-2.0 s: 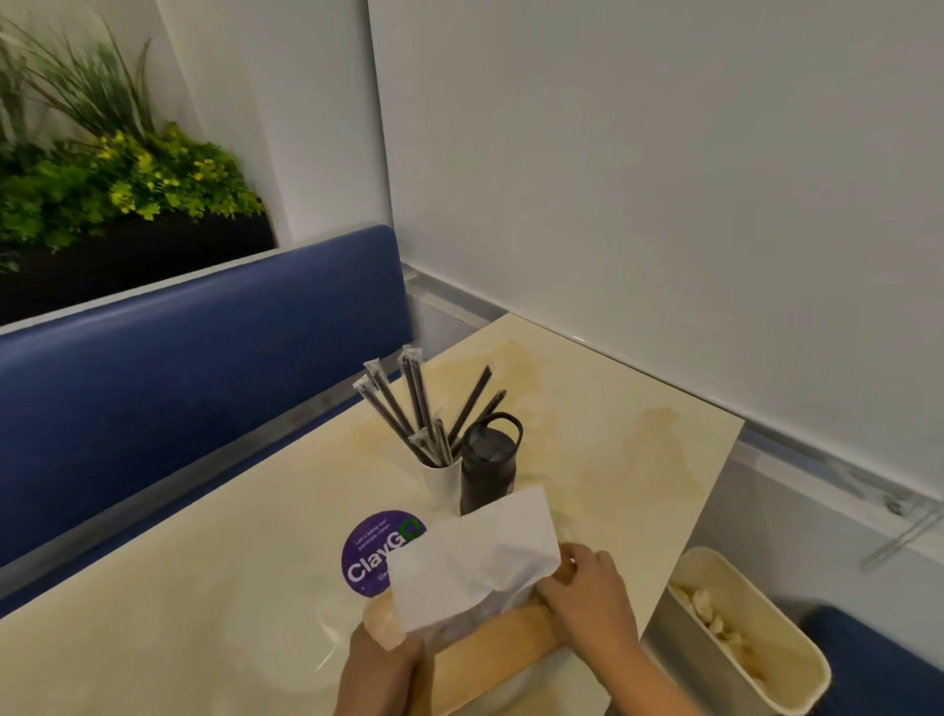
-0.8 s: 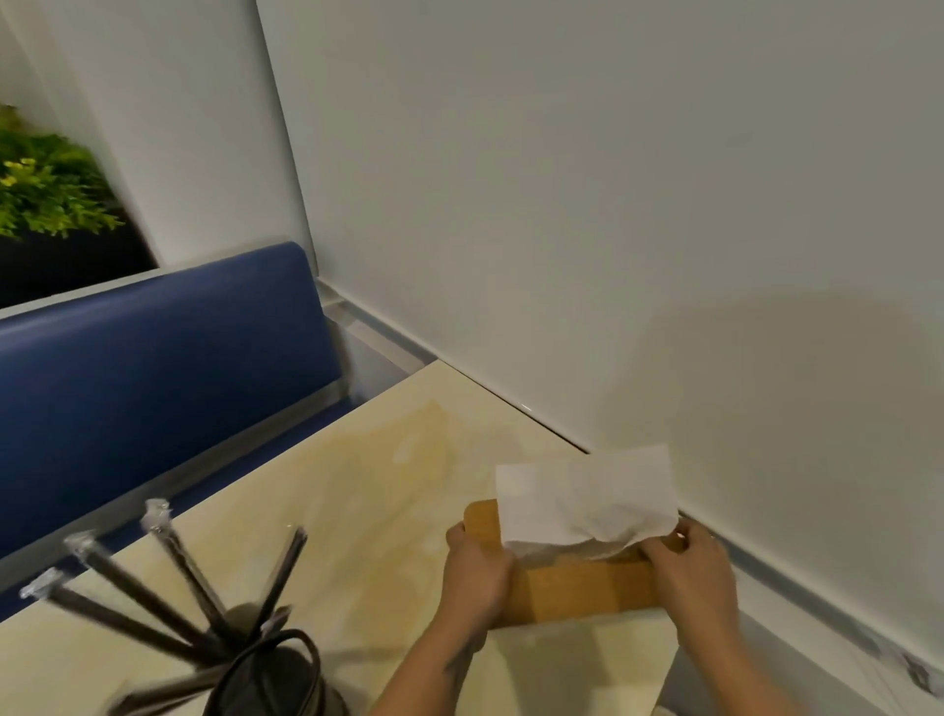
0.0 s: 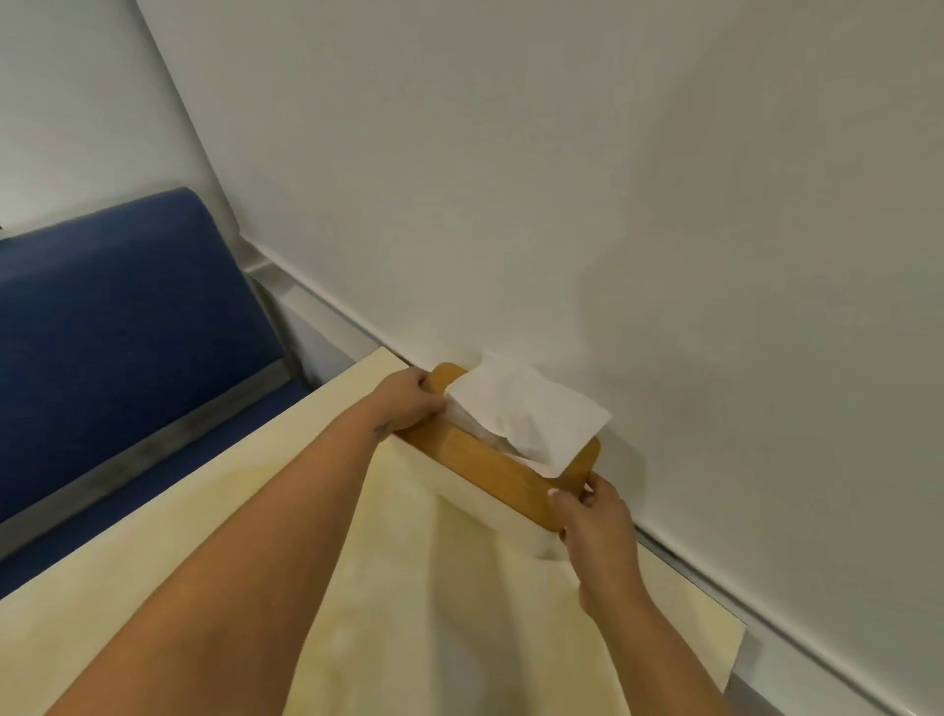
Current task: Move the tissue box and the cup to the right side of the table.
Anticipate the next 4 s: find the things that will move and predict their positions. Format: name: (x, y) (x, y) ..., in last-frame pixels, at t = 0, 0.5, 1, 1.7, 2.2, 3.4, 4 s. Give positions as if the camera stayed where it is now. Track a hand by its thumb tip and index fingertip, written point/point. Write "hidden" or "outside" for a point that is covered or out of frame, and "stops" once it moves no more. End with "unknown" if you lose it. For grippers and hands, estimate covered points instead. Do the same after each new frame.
white tissue box with wooden lid: (494, 455) (483, 439) (485, 438) (477, 440) stops
black water bottle: outside outside outside outside outside outside (541, 631)
left hand: (450, 401)/(437, 384) (451, 377)/(431, 351) (435, 383)/(418, 357) (376, 712)/(367, 636) outside outside (542, 705)/(526, 609)
right hand: (543, 489)/(553, 474) (533, 484)/(552, 454) (516, 495)/(538, 467) (436, 696)/(487, 612) outside outside (505, 688)/(542, 587)

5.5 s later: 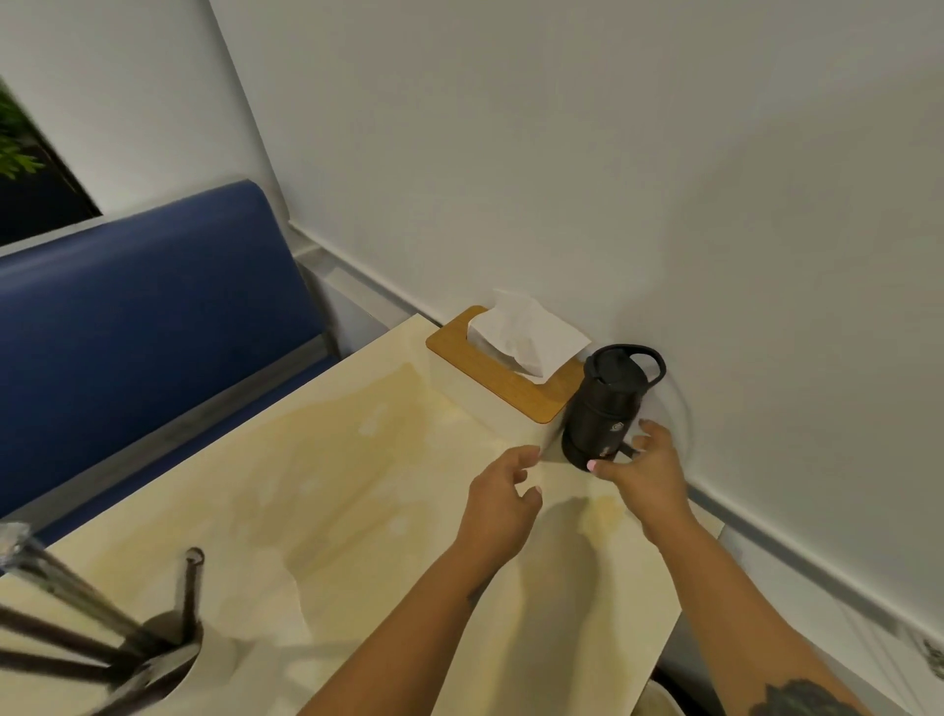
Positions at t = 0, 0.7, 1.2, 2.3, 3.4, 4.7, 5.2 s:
white cup of wrapped black straws: (174, 661) (174, 661) (174, 661) (420, 508) (538, 469) stops
left hand: (537, 485)/(539, 445) outside outside/(104, 689) (428, 532)/(430, 487) (544, 480)/(545, 450) (492, 529)/(471, 474) (285, 707)/(268, 637)
right hand: (585, 466)/(635, 423) (346, 689)/(393, 598) outside/(255, 596) (411, 529)/(434, 483) (532, 484)/(546, 455) (534, 545)/(546, 526) (323, 699)/(346, 635)

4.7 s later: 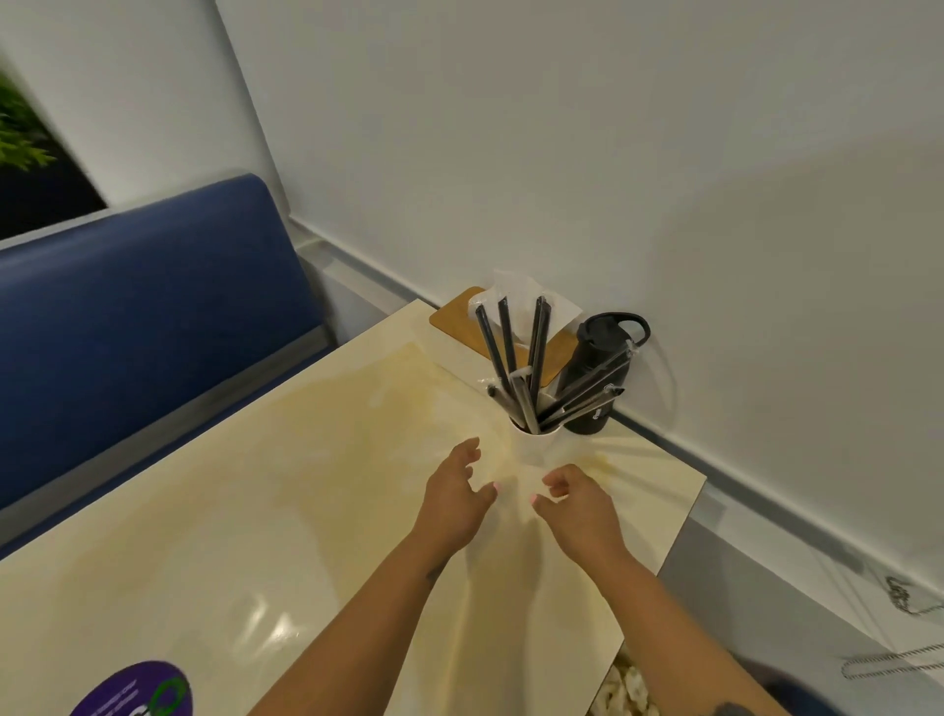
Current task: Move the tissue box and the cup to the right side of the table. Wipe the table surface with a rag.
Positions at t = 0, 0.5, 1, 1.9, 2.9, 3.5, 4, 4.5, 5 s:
left hand: (497, 480)/(476, 434) (321, 623)/(302, 567) outside unknown
right hand: (535, 494)/(545, 478) (353, 617)/(370, 566) outside outside unknown

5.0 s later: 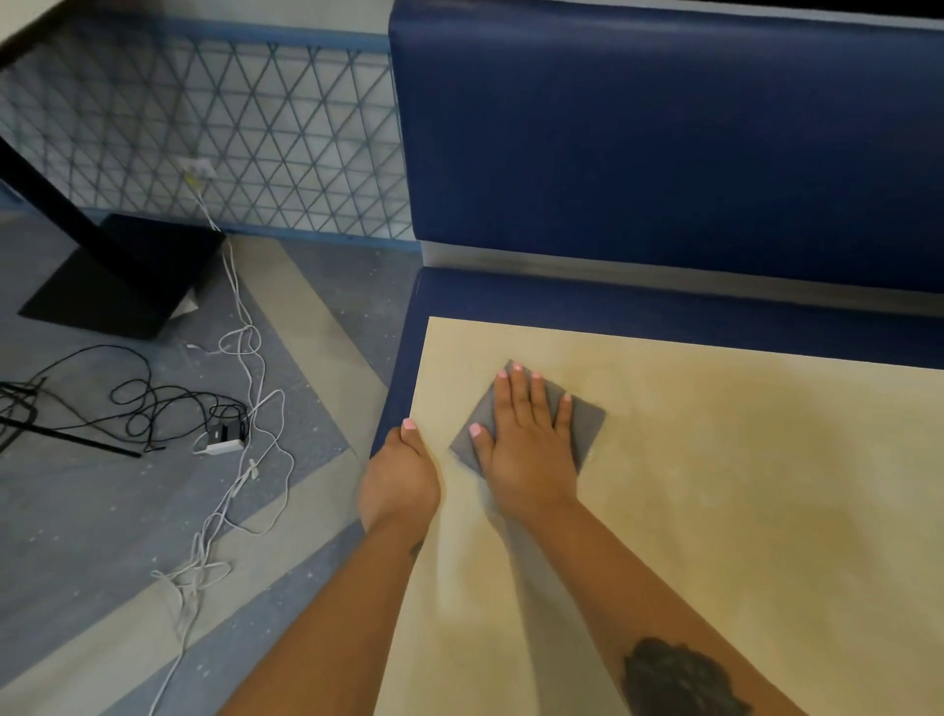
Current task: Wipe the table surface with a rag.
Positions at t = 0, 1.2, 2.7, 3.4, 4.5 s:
gray folded rag: (527, 428) (486, 362) (553, 374) (555, 372) (565, 397)
right hand: (478, 413)/(507, 363) (439, 362)/(457, 314) (503, 373)/(518, 328) (500, 366)/(520, 323) (504, 384)/(520, 336)

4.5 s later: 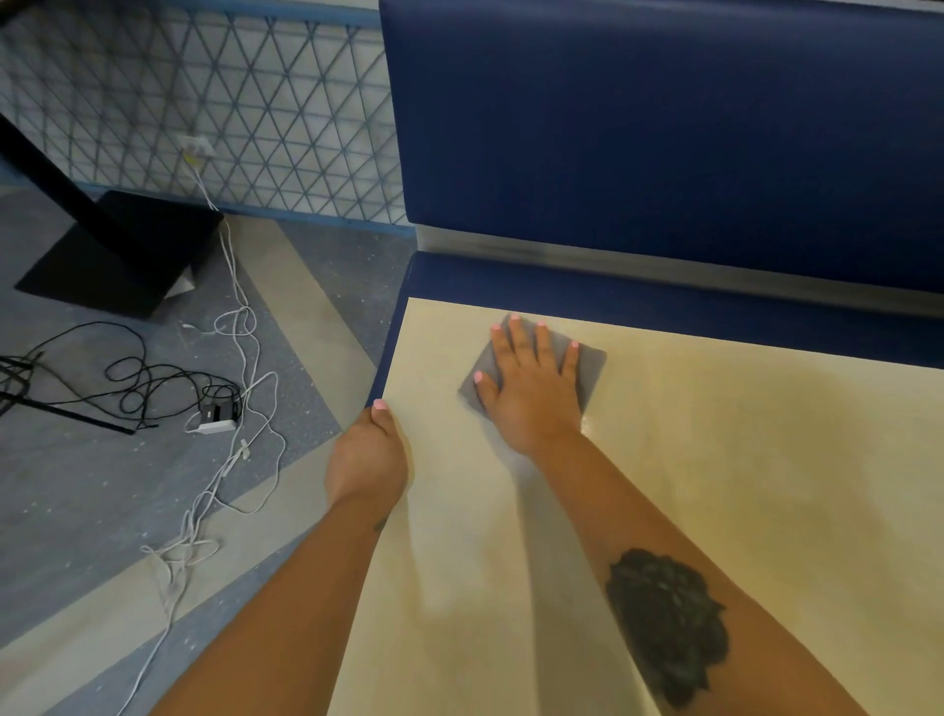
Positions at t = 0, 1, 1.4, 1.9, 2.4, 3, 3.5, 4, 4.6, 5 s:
gray folded rag: (531, 378) (487, 448) (472, 496) (475, 538) (452, 599) (469, 641) (443, 693) outside outside outside
left hand: (371, 397)/(380, 418) (371, 430)/(374, 443) (370, 448)/(373, 471) (354, 467)/(373, 480) (347, 496)/(387, 512) (334, 543)/(374, 549) (332, 568)/(375, 575) (322, 611)/(366, 601) (291, 698)/(339, 679) outside/(347, 703)
right hand: (481, 366)/(500, 319) (433, 429)/(461, 376) (412, 494)/(437, 428) (413, 536)/(439, 464) (382, 601)/(410, 516) (396, 639)/(430, 548) (368, 690)/(406, 594) outside/(386, 648) outside/(394, 659) outside

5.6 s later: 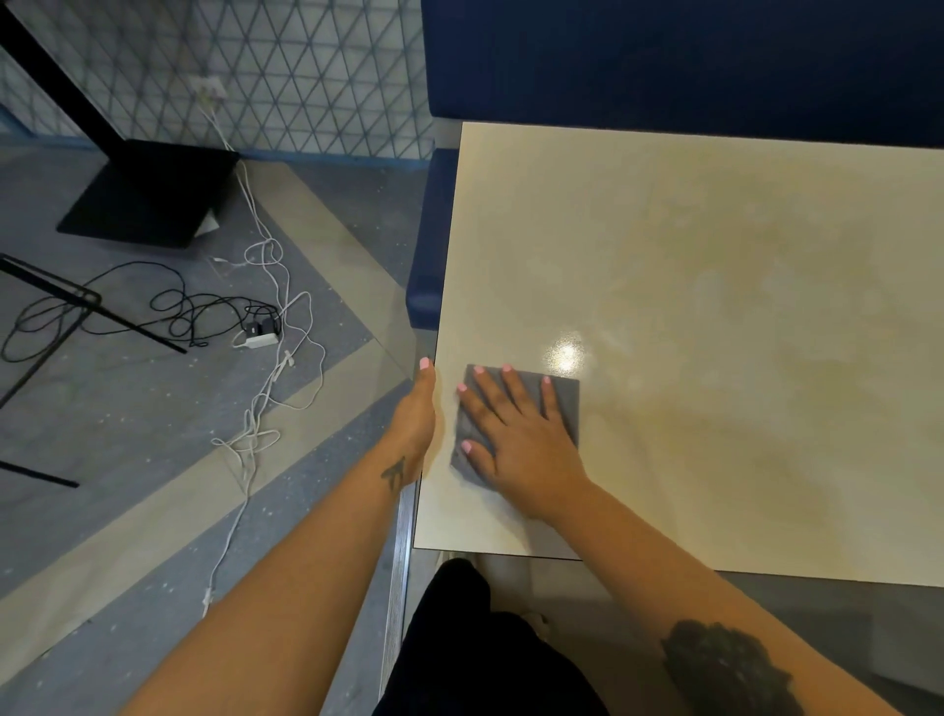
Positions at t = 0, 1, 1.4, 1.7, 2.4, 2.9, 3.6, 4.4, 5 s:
gray folded rag: (516, 428) (554, 461) (586, 479) (576, 413) (623, 413) (618, 369) (627, 290) (628, 269) (643, 217)
left hand: (428, 356)/(463, 377) (432, 383)/(447, 391) (438, 373)/(436, 372) (448, 363)/(446, 353) (460, 304)/(457, 294) (463, 286)/(461, 278) (467, 266)/(463, 255) (491, 212)/(451, 192) (558, 135)/(549, 118)
right hand: (465, 439)/(466, 384) (496, 475)/(501, 411) (528, 494)/(530, 425) (522, 418)/(535, 368) (566, 419)/(579, 363) (564, 370)/(579, 323) (577, 282)/(597, 248) (583, 276)/(590, 233) (600, 217)/(610, 184)

